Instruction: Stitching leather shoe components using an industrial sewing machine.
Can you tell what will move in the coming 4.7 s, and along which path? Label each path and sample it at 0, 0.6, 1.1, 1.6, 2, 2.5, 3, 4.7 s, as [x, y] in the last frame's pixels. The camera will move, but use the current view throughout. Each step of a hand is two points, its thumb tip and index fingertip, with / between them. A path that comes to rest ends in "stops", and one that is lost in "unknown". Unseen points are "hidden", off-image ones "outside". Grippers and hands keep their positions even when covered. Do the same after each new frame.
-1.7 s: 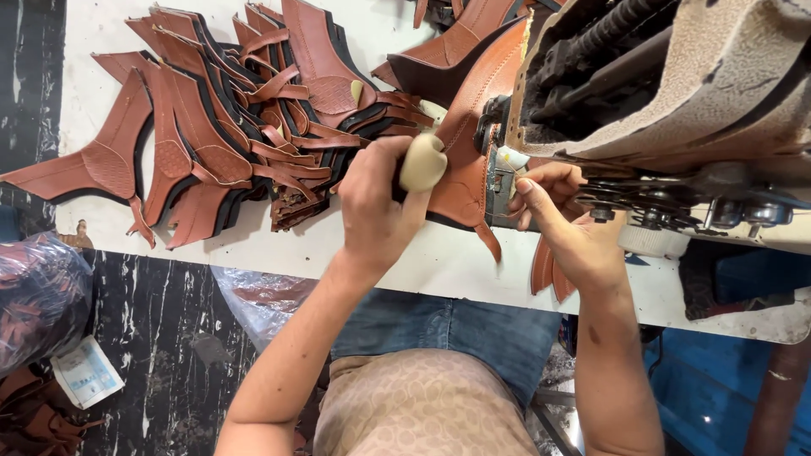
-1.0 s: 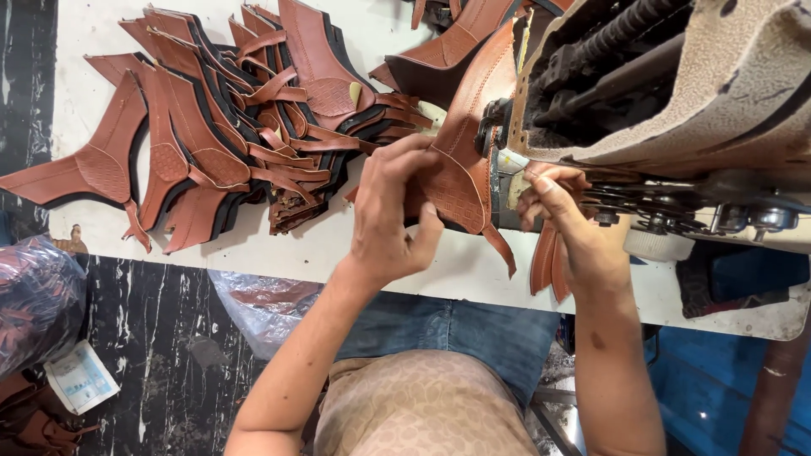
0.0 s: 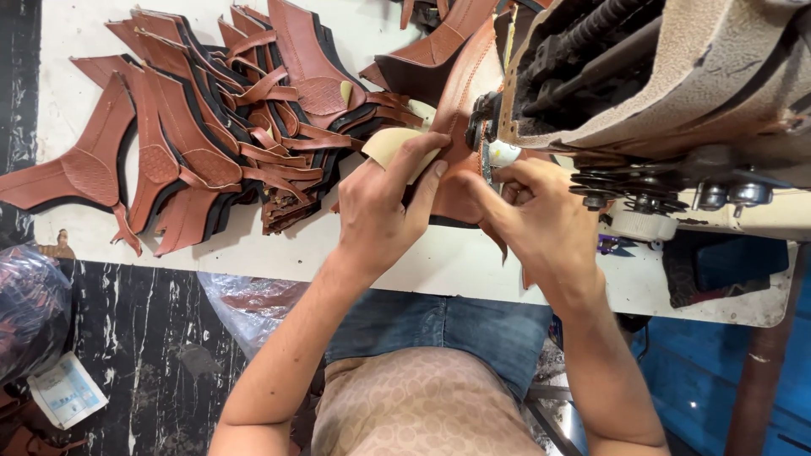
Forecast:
brown leather shoe upper piece: [456, 152] [455, 161] [451, 163] [460, 161] [450, 162] [448, 162] [446, 162] [458, 168]
right hand: [469, 188]/[493, 188] [532, 160]/[527, 176] [491, 171]/[496, 162] [570, 194]/[493, 160] [524, 181]/[491, 150] [529, 172]/[503, 145] [533, 176]/[509, 147] unknown

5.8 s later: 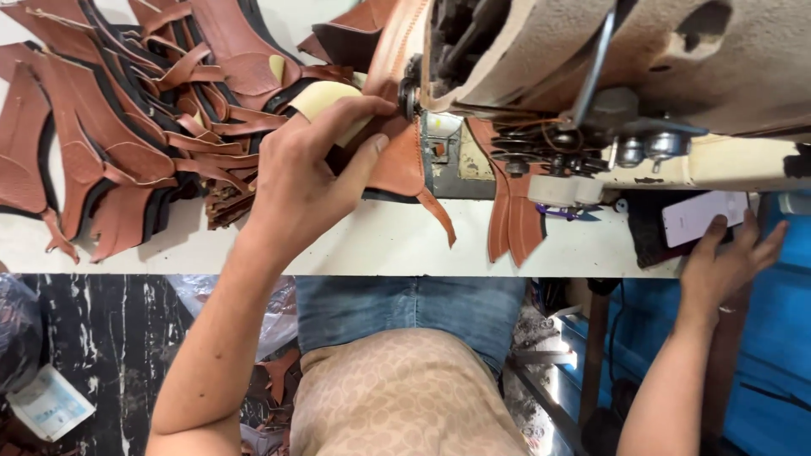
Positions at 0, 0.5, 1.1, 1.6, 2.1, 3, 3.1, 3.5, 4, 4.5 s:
brown leather shoe upper piece: [395, 142] [402, 141] [374, 141] [372, 129] [398, 120] [388, 131] [387, 131] [392, 119] [396, 102] [398, 78]
left hand: [382, 139]/[385, 105] [377, 139]/[384, 103] [373, 141]/[379, 109] [372, 140]/[378, 105] [376, 131]/[386, 95] [376, 134]/[383, 98] [375, 132]/[382, 94] [380, 126]/[387, 84] [384, 106]/[391, 68] [386, 89]/[403, 55]
right hand: [718, 231]/[740, 222] [731, 231]/[752, 229] [687, 224]/[686, 227] [452, 150]/[448, 149] [510, 166]/[490, 153] [431, 162]/[452, 156] [431, 161]/[452, 158] [431, 156]/[453, 158] [430, 152]/[442, 153] [428, 153]/[442, 162]

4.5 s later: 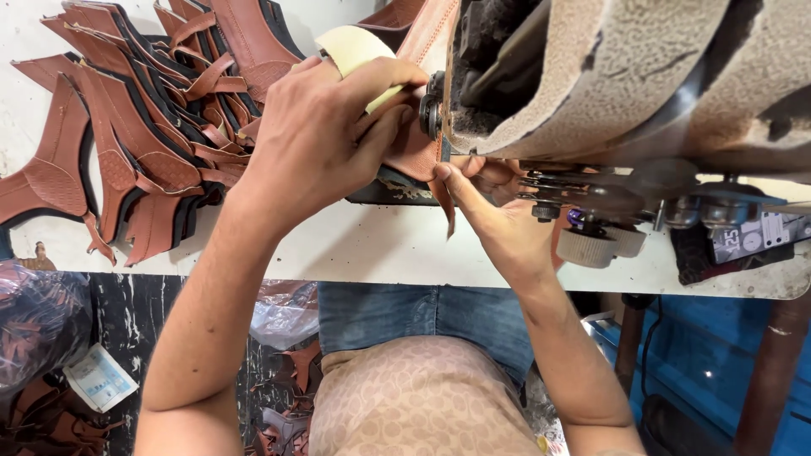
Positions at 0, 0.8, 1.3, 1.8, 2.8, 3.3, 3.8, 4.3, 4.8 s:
brown leather shoe upper piece: [413, 108] [413, 62] [347, 122] [369, 162] [417, 94] [414, 88] stops
brown leather shoe upper piece: hidden hidden hidden hidden [543, 248] [499, 216] [435, 225] [421, 199] [410, 176]
left hand: [401, 111]/[420, 75] [398, 81]/[405, 51] [368, 144]/[370, 132] [408, 199]/[387, 164] [399, 156]/[379, 97] [442, 229]/[427, 196] [411, 209]/[399, 168] [434, 208]/[417, 205] [387, 203]/[389, 176]
right hand: [447, 171]/[461, 180] [461, 177]/[450, 149] [492, 176]/[478, 152] [450, 179]/[446, 157] [515, 166]/[513, 159] [484, 210]/[506, 203] [452, 197]/[456, 164] [452, 183]/[448, 162] [448, 182]/[444, 159]

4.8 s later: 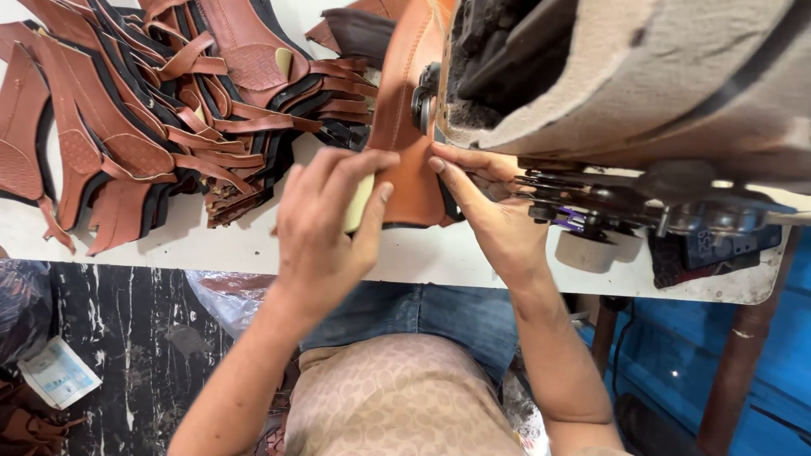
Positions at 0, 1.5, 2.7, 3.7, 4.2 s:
brown leather shoe upper piece: [408, 158] [383, 152] [423, 78] [417, 44] [417, 44]
brown leather shoe upper piece: hidden hidden [523, 240] [434, 214] [434, 201]
left hand: [382, 186]/[386, 157] [391, 178]/[385, 167] [405, 146]/[390, 82] [412, 196]/[399, 149] [411, 170]/[411, 145]
right hand: [445, 168]/[443, 145] [476, 162]/[474, 147] [518, 166]/[523, 162] [458, 177]/[457, 155] [454, 173]/[450, 151]

